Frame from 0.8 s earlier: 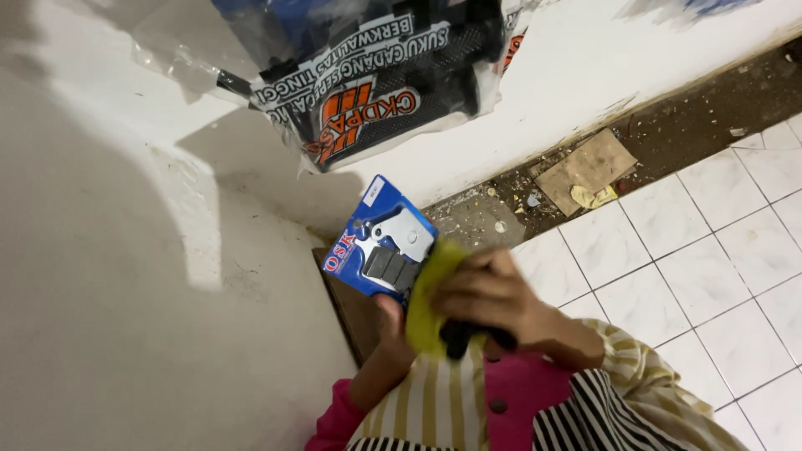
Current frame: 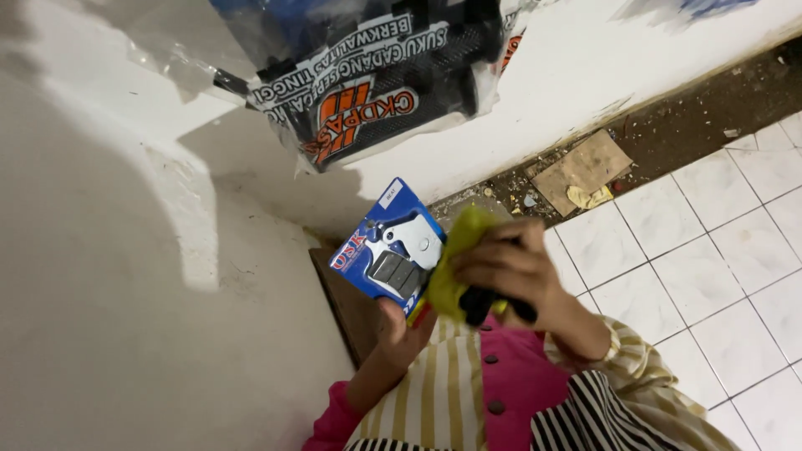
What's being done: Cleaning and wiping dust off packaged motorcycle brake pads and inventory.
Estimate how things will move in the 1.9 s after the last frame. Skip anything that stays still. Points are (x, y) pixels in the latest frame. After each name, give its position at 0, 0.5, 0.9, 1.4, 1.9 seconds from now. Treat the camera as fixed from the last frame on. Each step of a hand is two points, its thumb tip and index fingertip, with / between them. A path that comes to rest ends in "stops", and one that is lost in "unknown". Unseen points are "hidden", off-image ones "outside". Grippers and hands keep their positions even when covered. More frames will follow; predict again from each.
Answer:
blue packaged brake pads: (396, 252) (392, 256) (381, 249) (409, 241) (436, 260)
yellow and black cloth: (464, 269) (450, 283) (429, 325) (533, 210) (479, 248)
left hand: (402, 307)/(407, 266) (388, 313)/(416, 235) (375, 306)/(413, 233) (447, 319)/(429, 242) (463, 348)/(464, 296)
right hand: (491, 311)/(452, 279) (471, 327)/(442, 288) (461, 348)/(421, 316) (519, 228)/(529, 199) (500, 299)/(473, 240)

